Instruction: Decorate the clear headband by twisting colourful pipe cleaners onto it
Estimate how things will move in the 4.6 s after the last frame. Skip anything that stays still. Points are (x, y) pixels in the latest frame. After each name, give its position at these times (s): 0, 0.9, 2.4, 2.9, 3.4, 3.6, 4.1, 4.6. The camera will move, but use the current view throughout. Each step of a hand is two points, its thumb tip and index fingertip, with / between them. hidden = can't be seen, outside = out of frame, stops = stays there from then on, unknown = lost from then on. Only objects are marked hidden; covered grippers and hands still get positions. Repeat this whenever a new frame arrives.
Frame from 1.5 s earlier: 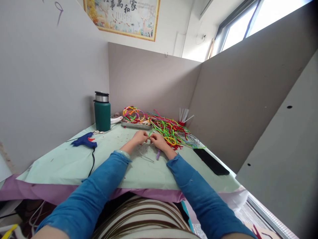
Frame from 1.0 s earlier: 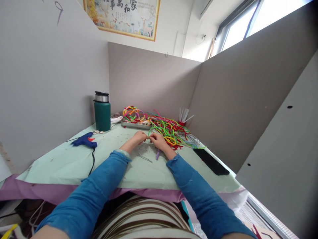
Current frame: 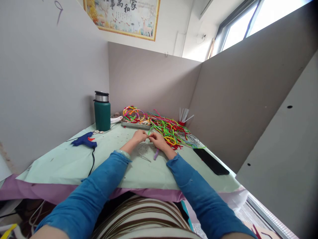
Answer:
green pipe cleaner: (150, 132) (152, 130) (149, 139) (147, 141) (148, 141) stops
left hand: (147, 137)/(147, 140) (149, 135)/(152, 134) (149, 137)/(148, 140) stops

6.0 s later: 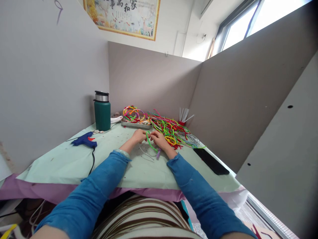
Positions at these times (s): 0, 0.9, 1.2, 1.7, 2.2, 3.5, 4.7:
green pipe cleaner: (149, 141) (146, 128) (149, 130) (146, 126) (150, 133) (146, 124) (149, 137)

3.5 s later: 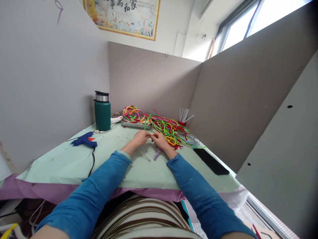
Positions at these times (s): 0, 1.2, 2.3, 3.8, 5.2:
green pipe cleaner: (146, 124) (150, 137) (148, 140) (147, 138) (154, 131)
left hand: (150, 137)/(151, 138) (148, 137)/(147, 141) (148, 140)/(149, 140) (150, 137)/(146, 143) (153, 137)/(151, 140)

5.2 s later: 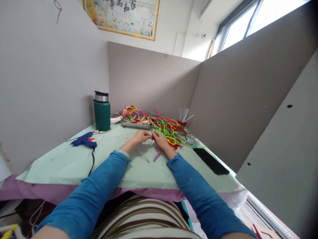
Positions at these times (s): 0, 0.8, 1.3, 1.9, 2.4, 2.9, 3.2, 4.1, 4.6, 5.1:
green pipe cleaner: (154, 131) (154, 132) (154, 133) (152, 133) (150, 133) (149, 139) (147, 140) (148, 140) (147, 139) (145, 139)

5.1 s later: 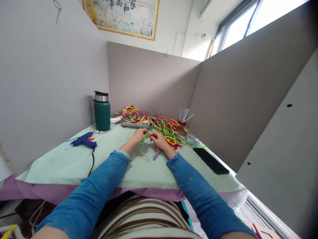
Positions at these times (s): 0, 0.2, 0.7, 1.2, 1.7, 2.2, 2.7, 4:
green pipe cleaner: (145, 139) (145, 139) (142, 127) (142, 127) (141, 130) (142, 128) stops

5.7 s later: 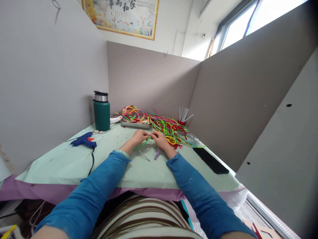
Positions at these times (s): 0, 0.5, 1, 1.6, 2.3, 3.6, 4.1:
green pipe cleaner: (144, 141) (145, 138) (144, 127) (145, 127) (150, 128) (150, 132) (150, 135)

